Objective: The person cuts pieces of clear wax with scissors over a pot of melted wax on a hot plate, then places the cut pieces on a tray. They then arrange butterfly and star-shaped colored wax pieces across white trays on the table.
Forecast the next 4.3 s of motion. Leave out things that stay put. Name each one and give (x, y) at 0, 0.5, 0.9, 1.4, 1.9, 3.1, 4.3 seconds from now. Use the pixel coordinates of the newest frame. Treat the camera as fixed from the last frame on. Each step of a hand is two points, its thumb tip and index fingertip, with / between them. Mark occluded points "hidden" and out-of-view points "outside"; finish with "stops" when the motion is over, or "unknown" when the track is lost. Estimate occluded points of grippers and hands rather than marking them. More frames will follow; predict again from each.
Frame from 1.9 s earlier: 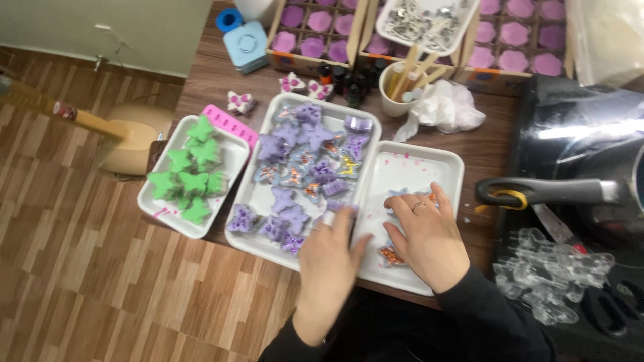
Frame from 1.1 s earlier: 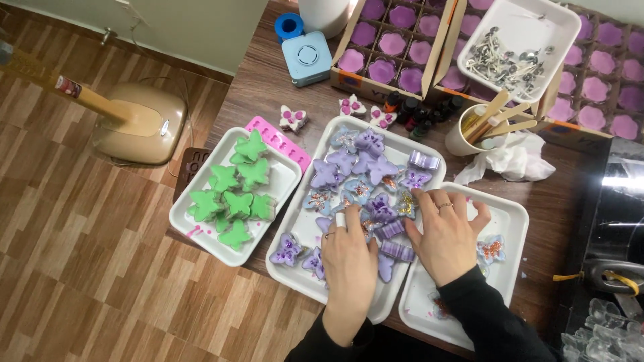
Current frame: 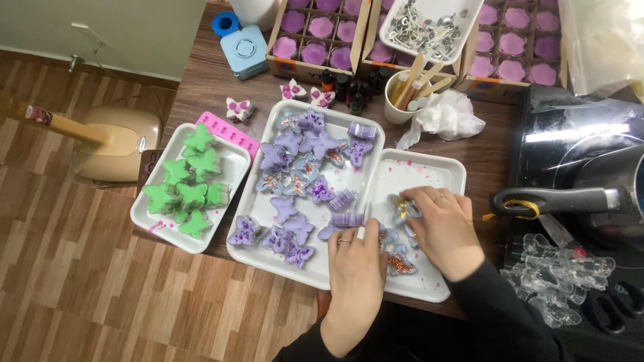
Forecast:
blue butterfly wax with gold glitter: (404, 209) (390, 210) (392, 209) (392, 209) (392, 209) (392, 209) hidden
blue butterfly wax with copper flakes: (296, 185) (296, 185) (296, 185) (295, 189) (298, 188) (402, 241) hidden
blue butterfly wax with red flakes: (306, 167) (306, 167) (306, 167) (306, 167) (306, 167) (421, 231) hidden
left hand: (384, 254)/(376, 225) (394, 260)/(379, 237) (345, 236)/(324, 218) (300, 200)/(279, 179) (304, 198)/(281, 173) (403, 265)/(396, 231) (278, 196)/(250, 175)
right hand: (409, 220)/(403, 196) (398, 222)/(398, 200) (386, 220)/(380, 192) (319, 179)/(297, 164) (318, 168)/(306, 158) (434, 243)/(430, 215) (331, 177)/(337, 144)

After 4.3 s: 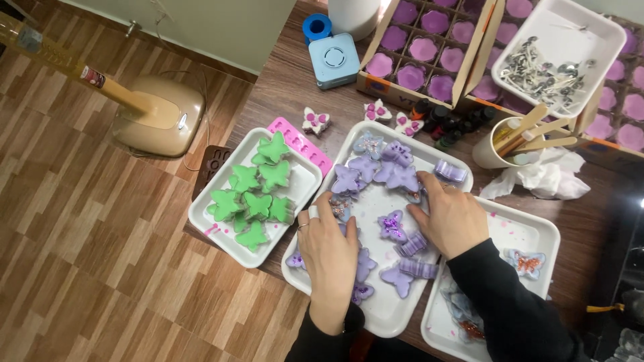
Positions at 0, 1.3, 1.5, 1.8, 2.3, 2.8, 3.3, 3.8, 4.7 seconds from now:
blue butterfly wax with orange glitter: (421, 194) (522, 294) (532, 323) (509, 321) hidden hidden hidden hidden hidden
blue butterfly wax with copper flakes: (340, 208) (475, 269) (479, 263) (478, 260) (478, 258) hidden hidden hidden hidden
blue butterfly wax with silver glitter: (368, 146) (368, 146) (368, 146) (368, 146) (368, 146) (368, 146) (368, 146) (362, 151) (414, 262)
purple butterfly wax with purple glitter: (297, 258) (297, 258) (297, 258) (297, 258) (297, 258) (297, 258) (297, 258) (297, 258) (300, 243)
left hand: (351, 221)/(326, 194) (494, 298)/(493, 253) (507, 291)/(500, 247) (512, 293)/(500, 248) (496, 284)/(499, 262) (368, 217)/(346, 185) (359, 200)/(335, 164) (358, 205)/(334, 170) (332, 283)/(293, 252)
right hand: (409, 208)/(422, 175) (530, 318)/(536, 276) (531, 345)/(544, 306) (503, 340)/(525, 305) (497, 294)/(505, 270) (389, 188)/(391, 164) (361, 163)/(361, 136) (359, 163)/(369, 138) (419, 286)/(424, 252)

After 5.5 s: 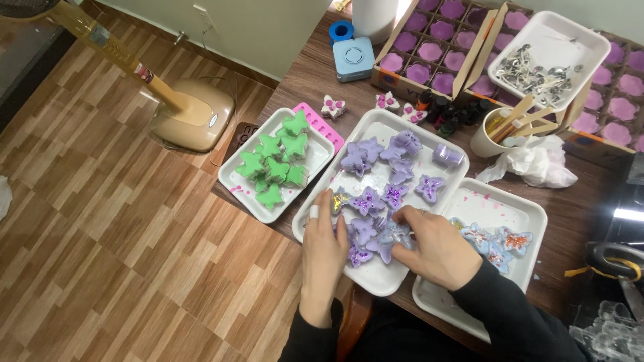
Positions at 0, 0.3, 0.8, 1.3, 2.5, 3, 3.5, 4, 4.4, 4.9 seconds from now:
blue butterfly wax with silver glitter: (394, 234) (387, 231) (442, 231) (522, 308) (558, 298) (558, 298) (558, 298) hidden hidden hidden
blue butterfly wax with gold glitter: (339, 200) (340, 203) (378, 217) (505, 306) (525, 305) (525, 305) (525, 305) (525, 305) hidden hidden
bunch of clear plastic butterfly molds: (610, 337) (610, 337) (610, 337) (610, 337) (615, 340) (600, 325) (556, 288) (545, 281) (517, 238) (508, 198)
left hand: (341, 215)/(327, 189) (343, 212)/(329, 184) (377, 226)/(361, 197) (492, 314)/(492, 284) outside outside (619, 308)/(607, 277) (620, 305)/(605, 266) (581, 254)/(561, 219) (563, 194)/(545, 170)
right hand: (397, 247)/(401, 220) (387, 243)/(390, 216) (445, 247)/(444, 213) (536, 325)/(532, 289) outside outside (639, 322)/outside (626, 316)/(628, 276) (594, 264)/(591, 225) (572, 205)/(565, 176)

